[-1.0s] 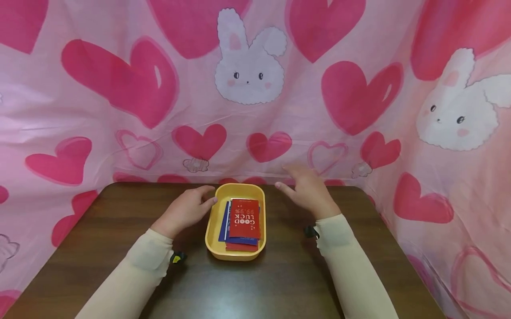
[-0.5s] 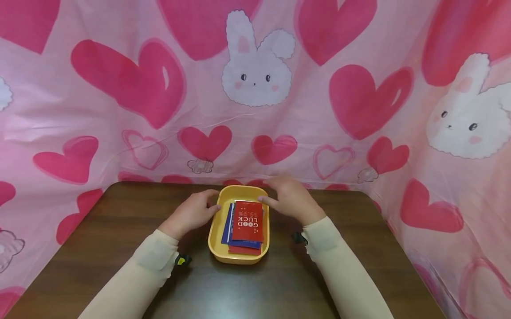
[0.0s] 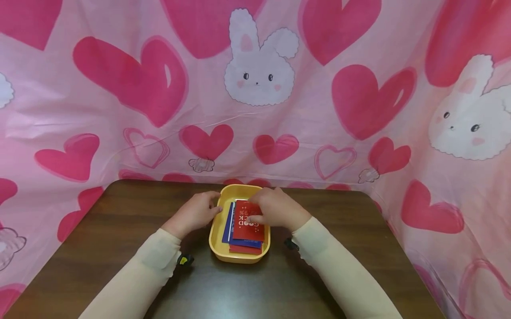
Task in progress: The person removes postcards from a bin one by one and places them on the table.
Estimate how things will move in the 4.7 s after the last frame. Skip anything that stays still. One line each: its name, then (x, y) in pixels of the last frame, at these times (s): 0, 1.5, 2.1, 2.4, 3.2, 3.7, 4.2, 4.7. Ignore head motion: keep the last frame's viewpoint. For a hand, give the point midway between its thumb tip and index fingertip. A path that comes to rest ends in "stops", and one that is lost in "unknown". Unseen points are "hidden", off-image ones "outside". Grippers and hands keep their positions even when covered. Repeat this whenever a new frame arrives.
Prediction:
red GOOD LUCK postcard: (249, 221) (243, 219) (238, 209) (235, 204) (237, 200) (250, 186) (272, 189) (273, 207)
right hand: (247, 217) (244, 238) (241, 224) (237, 213) (243, 212) (256, 196) (280, 194) (278, 216)

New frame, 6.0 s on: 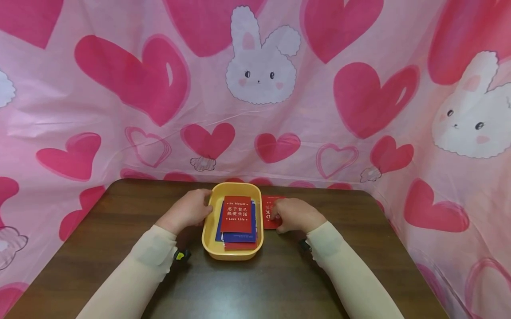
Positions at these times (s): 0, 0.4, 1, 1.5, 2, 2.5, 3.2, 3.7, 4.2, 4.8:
red Be Myself postcard: (237, 214) (237, 214) (237, 214) (237, 214) (236, 215) (235, 217) (234, 218) (234, 216) (240, 211) (256, 200)
right hand: (274, 230) (273, 227) (250, 203) (236, 206) (232, 214) (230, 220) (229, 217) (228, 206) (237, 194) (257, 184)

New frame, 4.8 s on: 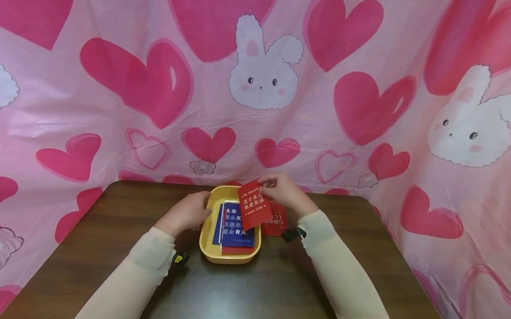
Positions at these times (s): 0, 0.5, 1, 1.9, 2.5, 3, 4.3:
red Be Myself postcard: (255, 204) (272, 200) (286, 198) (282, 214) (282, 217) (280, 218) (277, 213)
right hand: (257, 188) (278, 184) (293, 186) (288, 203) (289, 207) (285, 207) (270, 198)

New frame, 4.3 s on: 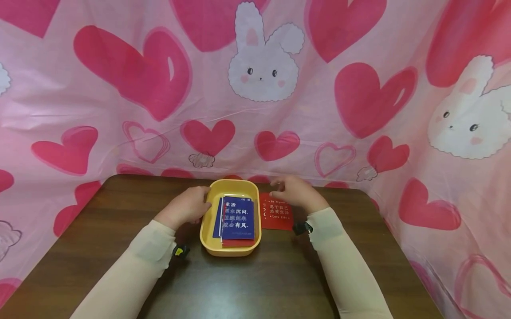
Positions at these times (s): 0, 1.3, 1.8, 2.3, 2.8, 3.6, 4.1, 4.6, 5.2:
blue postcard with Chinese text: (238, 218) (238, 218) (237, 219) (236, 221) (235, 216) (242, 206) (258, 196) (280, 196) (290, 210)
right hand: (270, 192) (233, 216) (233, 219) (232, 216) (229, 205) (241, 186) (262, 178) (285, 178) (295, 194)

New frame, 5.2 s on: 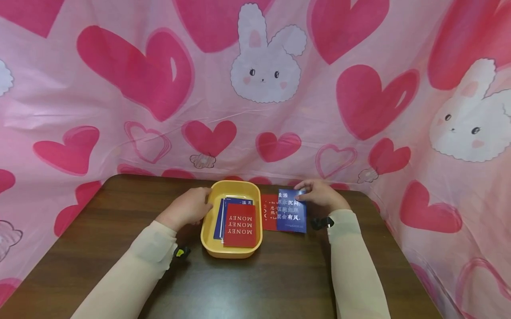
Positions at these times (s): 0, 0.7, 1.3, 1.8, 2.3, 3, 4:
blue postcard with Chinese text: (291, 211) (286, 213) (284, 212) (283, 212) (277, 213) stops
right hand: (296, 196) (290, 201) (289, 202) (289, 201) (286, 194) (259, 192) (235, 218)

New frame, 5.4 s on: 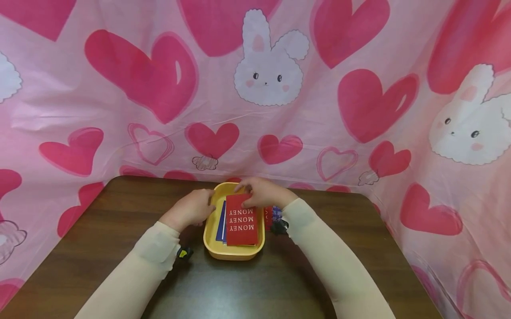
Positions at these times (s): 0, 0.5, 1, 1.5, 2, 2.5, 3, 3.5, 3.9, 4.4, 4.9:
red MONEY postcard: (242, 220) (248, 211) (259, 200) (285, 193) (295, 205) (293, 214) (291, 215) stops
right hand: (237, 202) (247, 192) (264, 181) (291, 174) (298, 188) (293, 200) (292, 202) (290, 204) (290, 204) (290, 196) (271, 192)

